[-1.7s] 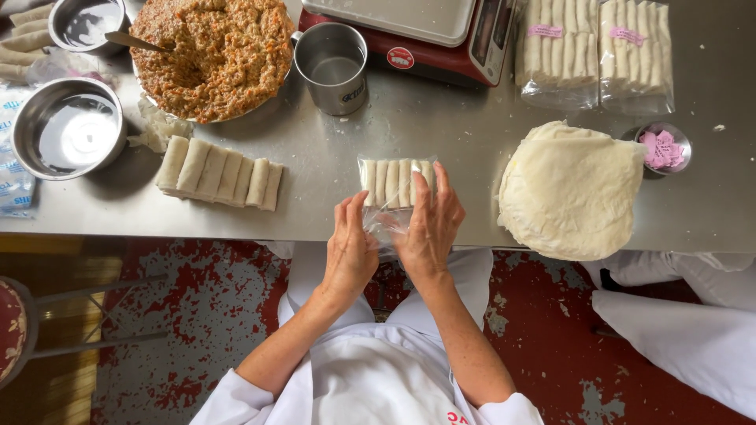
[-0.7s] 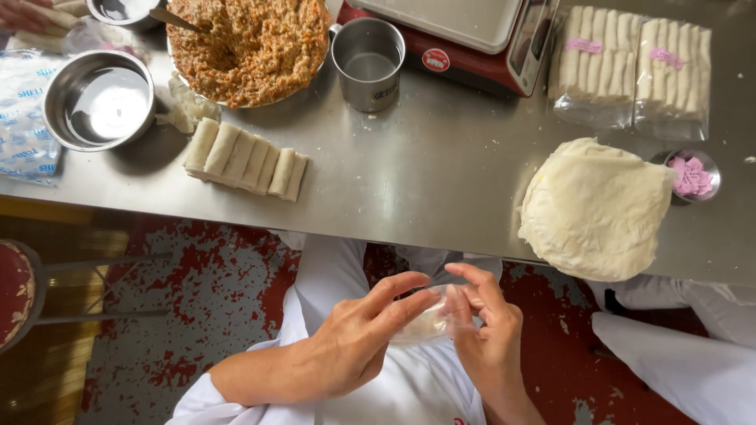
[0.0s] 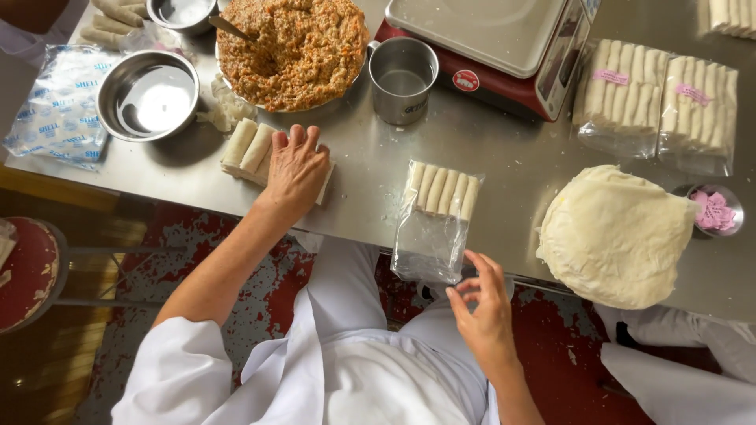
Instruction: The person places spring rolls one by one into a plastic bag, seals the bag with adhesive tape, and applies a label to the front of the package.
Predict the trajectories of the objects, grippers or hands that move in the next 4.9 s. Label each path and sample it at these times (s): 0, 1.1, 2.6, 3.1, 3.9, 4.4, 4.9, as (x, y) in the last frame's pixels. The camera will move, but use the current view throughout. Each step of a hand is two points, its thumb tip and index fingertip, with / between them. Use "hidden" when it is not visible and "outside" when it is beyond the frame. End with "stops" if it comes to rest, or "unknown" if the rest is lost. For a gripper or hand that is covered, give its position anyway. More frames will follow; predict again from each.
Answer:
bunch of spring rolls: hidden (438, 227) (448, 239) (435, 231) (447, 237) (444, 238) (436, 231)
left hand: (309, 167)/(314, 163) (358, 197)/(363, 172) (255, 149)/(276, 118) (381, 215)/(372, 174) (422, 246)/(438, 228) (284, 161)/(286, 139) (418, 224)/(415, 210)
right hand: (449, 291)/(465, 254) (445, 216)/(435, 198) (450, 224)/(427, 206) (422, 219)/(408, 200) (422, 230)/(421, 216) (421, 230)/(415, 212) (424, 222)/(422, 205)

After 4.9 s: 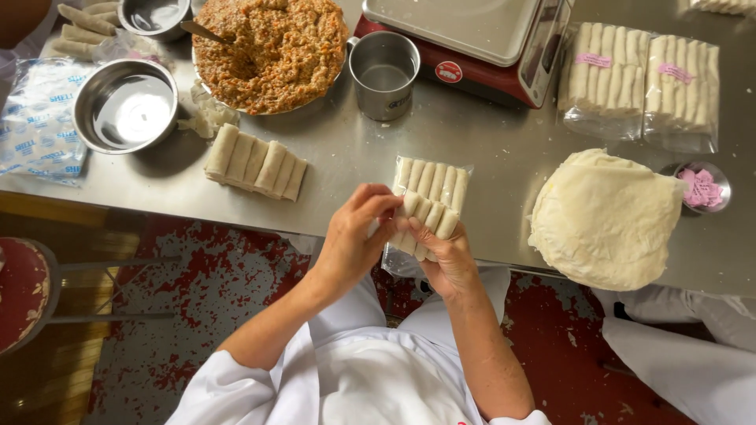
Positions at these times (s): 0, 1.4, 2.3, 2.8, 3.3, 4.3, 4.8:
bunch of spring rolls: (424, 227) (417, 232) (428, 235) (425, 230) (436, 227) (413, 340) (428, 301)
left hand: (405, 221)/(401, 207) (395, 228)/(387, 198) (282, 159)/(274, 133) (255, 157)/(259, 162) (401, 220)/(403, 204) (448, 325)/(433, 305) (432, 279)/(428, 261)
right hand: (412, 219)/(409, 202) (405, 230)/(409, 211) (399, 236)/(411, 220) (396, 229)/(409, 208) (411, 221)/(437, 224) (408, 346)/(405, 307) (395, 326)/(456, 277)

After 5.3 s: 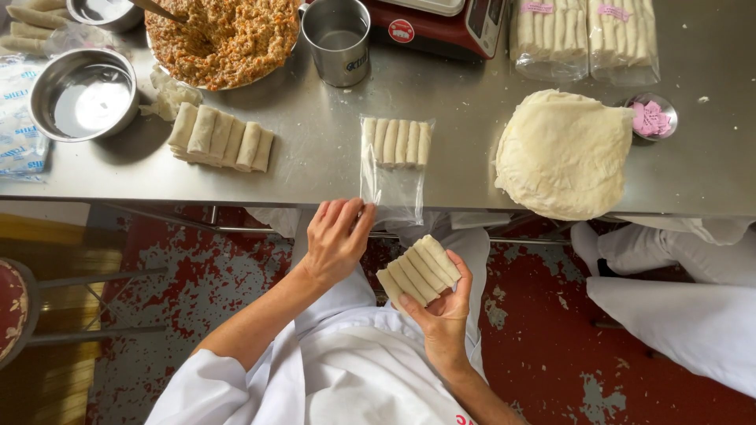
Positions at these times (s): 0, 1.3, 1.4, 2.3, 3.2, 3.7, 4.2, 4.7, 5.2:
bunch of spring rolls: (418, 274) (419, 273) (420, 273) (421, 271) (415, 266) (420, 267) (406, 246) (422, 245) (431, 240)
left hand: (366, 207)/(371, 207) (387, 204)/(383, 179) (384, 203)/(385, 173) (382, 201)/(391, 175) (375, 215)/(382, 203) (377, 215)/(380, 193) (365, 232)/(361, 245) (383, 230)/(381, 227) (393, 246)/(397, 242)
right hand: (402, 296)/(446, 253) (406, 295)/(444, 253) (408, 295)/(445, 254) (410, 292)/(445, 253) (406, 292)/(438, 243) (410, 292)/(441, 245) (400, 271)/(432, 219) (411, 267)/(447, 221) (414, 254)/(464, 224)

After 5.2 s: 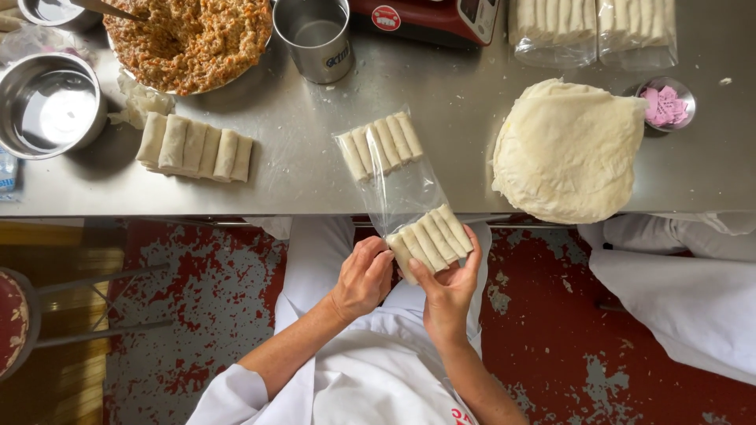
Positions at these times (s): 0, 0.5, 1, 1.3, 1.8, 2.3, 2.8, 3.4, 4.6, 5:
clear plastic bag of spring rolls: (393, 177) (395, 180) (398, 186) (398, 186) (389, 187) (375, 158) stops
bunch of spring rolls: (430, 243) (429, 243) (422, 226) (421, 223) (404, 203) (382, 175) (379, 181) (375, 174) stops
left hand: (390, 253)/(394, 250) (391, 258)/(395, 262) (399, 258)/(398, 269) (400, 260)/(399, 272) (405, 269)/(400, 280) (363, 222)/(363, 225) (369, 209)/(357, 203) (381, 191)/(360, 168) (389, 202)/(395, 169) (377, 213)/(391, 203)
right hand: (413, 259)/(465, 225) (414, 261)/(460, 220) (430, 244)/(451, 209) (429, 241)/(449, 206) (410, 223)/(435, 198) (380, 213)/(421, 174) (389, 208)/(427, 166) (412, 204)/(412, 226) (394, 206)/(407, 223) (403, 212)/(412, 240)

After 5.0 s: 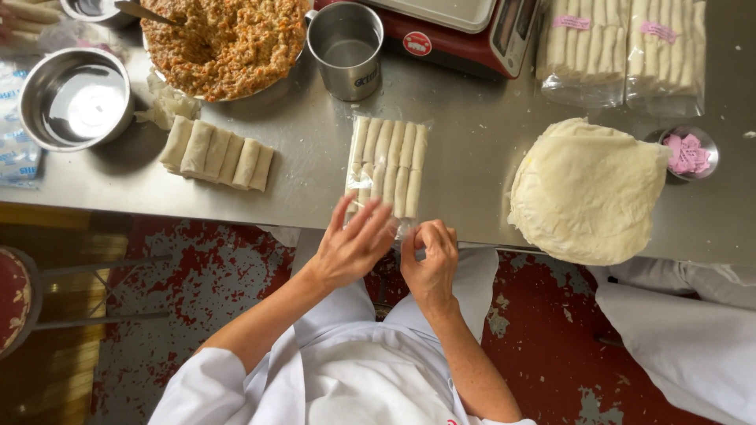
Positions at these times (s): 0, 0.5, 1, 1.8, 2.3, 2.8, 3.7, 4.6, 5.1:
clear plastic bag of spring rolls: (386, 174) (385, 198) (405, 104) outside outside (449, 36) (453, 177) stops
bunch of spring rolls: (383, 191) (383, 209) (403, 111) outside outside (426, 50) (448, 189) stops
pink paper label: hidden hidden hidden hidden hidden hidden (669, 150) (536, 197) (437, 232)
left hand: (387, 226)/(402, 219) (364, 173)/(373, 173) unknown
right hand: (413, 229)/(419, 257) (432, 232)/(437, 233) (458, 196)/(462, 200) (442, 203)/(464, 237) (440, 205)/(460, 241) (721, 183)/(714, 180) (667, 155)/(670, 150) (727, 167)/(721, 165) (464, 248)/(453, 248)

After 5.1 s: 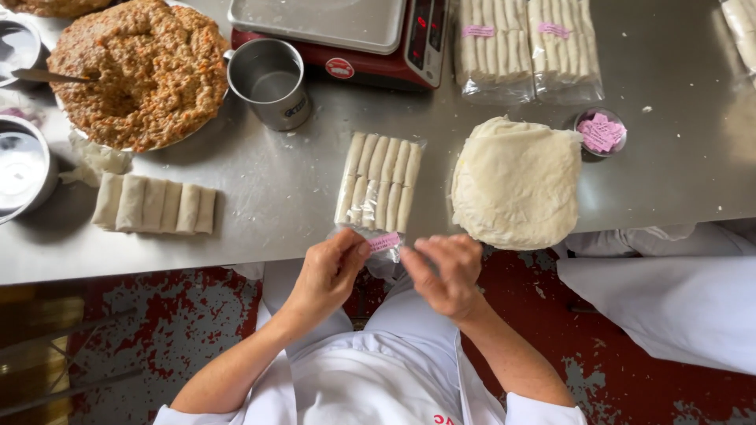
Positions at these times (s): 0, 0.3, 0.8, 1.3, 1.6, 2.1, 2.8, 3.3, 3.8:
clear plastic bag of spring rolls: (378, 192) (378, 192) (378, 192) (386, 188) (384, 182) (387, 181) (386, 187) (385, 192) (399, 236)
bunch of spring rolls: (373, 204) (373, 204) (373, 204) (381, 199) (381, 194) (384, 193) (386, 200) (381, 207) (398, 251)
pink paper label: (384, 242) (385, 232) (393, 241) (375, 274) (376, 211) (374, 173) (373, 180) (372, 185) (385, 226)
left hand: (368, 249)/(367, 262) (367, 235)/(364, 250) (374, 248)/(371, 259) (369, 243)/(366, 226) (376, 234)/(373, 224) (389, 229)/(375, 180) (374, 230)/(387, 212) (389, 243)/(389, 229) (410, 292)/(406, 297)
right hand: (412, 253)/(401, 255) (400, 237)/(409, 209) (396, 271)/(395, 248) (388, 303)/(380, 271) (366, 262)/(382, 209) (375, 240)/(372, 199) (423, 237)/(425, 236) (403, 248)/(407, 252) (431, 217)/(394, 216)

